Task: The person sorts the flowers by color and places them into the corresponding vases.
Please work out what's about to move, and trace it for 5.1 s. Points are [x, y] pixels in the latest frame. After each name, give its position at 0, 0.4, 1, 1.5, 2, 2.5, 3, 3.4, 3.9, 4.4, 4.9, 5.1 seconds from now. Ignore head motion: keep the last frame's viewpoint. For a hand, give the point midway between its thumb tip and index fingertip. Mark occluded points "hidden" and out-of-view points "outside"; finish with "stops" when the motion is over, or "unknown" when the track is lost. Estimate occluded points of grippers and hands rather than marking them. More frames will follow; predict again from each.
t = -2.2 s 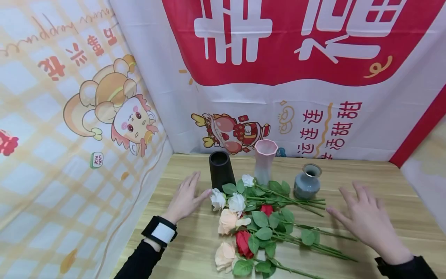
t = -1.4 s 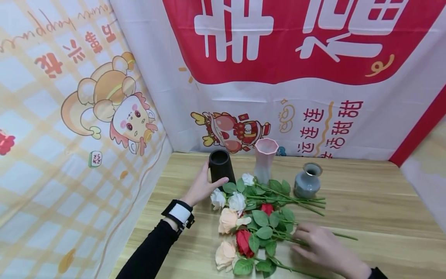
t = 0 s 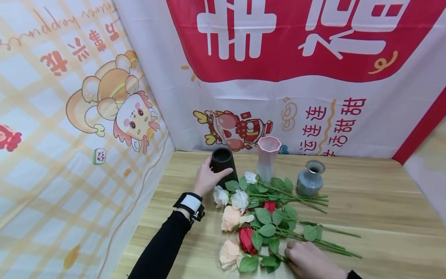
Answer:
peach rose: [261, 259] [264, 255] [268, 234] [279, 203] [283, 191] [285, 175] [289, 164] [305, 146] [317, 136] [311, 123] [301, 119] [294, 116]
right hand: [284, 261] [290, 252] [300, 229] [306, 208] [305, 193] [301, 182] [293, 173] [285, 164] [282, 154] [272, 137] [263, 131] [258, 130]

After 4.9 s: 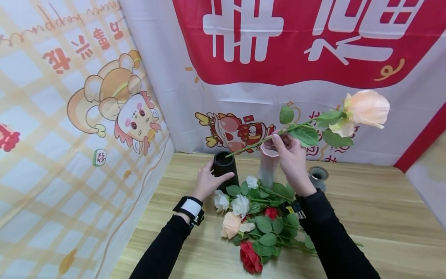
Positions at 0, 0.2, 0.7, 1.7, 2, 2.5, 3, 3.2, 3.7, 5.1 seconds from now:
peach rose: [307, 124] [299, 121] [277, 121] [223, 129] [212, 132] [215, 134] stops
right hand: [268, 135] [263, 134] [247, 136] [220, 152] [217, 155] [218, 158] [221, 157] [223, 156] [238, 167] [286, 226]

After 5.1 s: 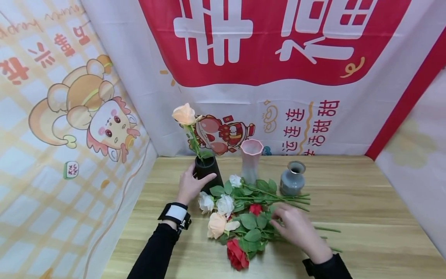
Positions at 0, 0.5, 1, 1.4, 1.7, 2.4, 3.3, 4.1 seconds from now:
peach rose: [252, 231] [252, 231] [251, 231] [251, 231] [251, 231] [253, 227] [252, 219] [255, 205]
right hand: [267, 221] [267, 232] [269, 240] [269, 240] [269, 239] [270, 236] [270, 227] [275, 213]

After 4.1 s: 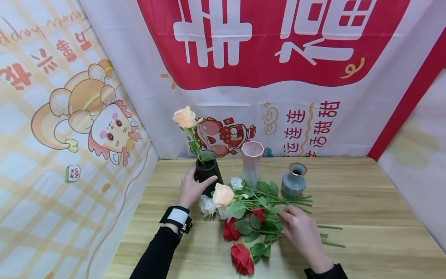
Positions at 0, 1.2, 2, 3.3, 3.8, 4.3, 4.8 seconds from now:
peach rose: [256, 207] [274, 188] [291, 173] [288, 153] [285, 144] [296, 131] [294, 123]
right hand: [276, 215] [290, 203] [295, 194] [275, 181] [268, 163] [273, 149] [269, 138]

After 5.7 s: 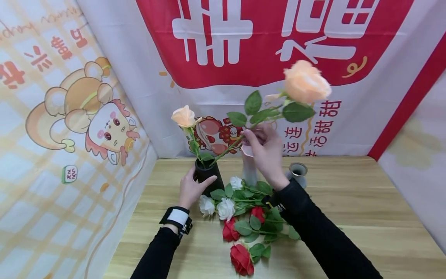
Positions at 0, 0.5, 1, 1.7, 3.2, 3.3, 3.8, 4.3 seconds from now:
peach rose: [265, 118] [227, 127] [201, 143] [190, 151] [183, 151] stops
right hand: [243, 132] [214, 145] [203, 156] [199, 163] [238, 191] [242, 195] [262, 197] [272, 210]

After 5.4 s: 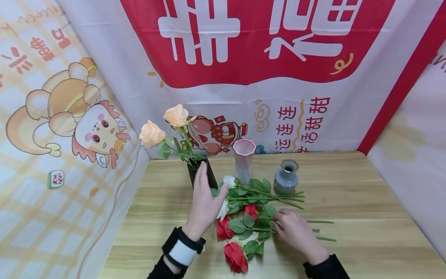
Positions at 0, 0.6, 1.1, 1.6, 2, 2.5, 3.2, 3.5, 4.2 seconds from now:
red rose: [261, 240] [261, 240] [261, 240] [261, 240] [263, 243] [264, 243] [271, 248] [280, 256] [290, 256]
red rose: [258, 229] [258, 229] [258, 229] [258, 229] [258, 229] [259, 230] [264, 231] [265, 229] [265, 215]
left hand: [213, 171] [234, 155] [242, 151] [242, 153] stops
right hand: [270, 223] [269, 225] [263, 227] [263, 230] [264, 232] [268, 233] [274, 232] [274, 230] [271, 218]

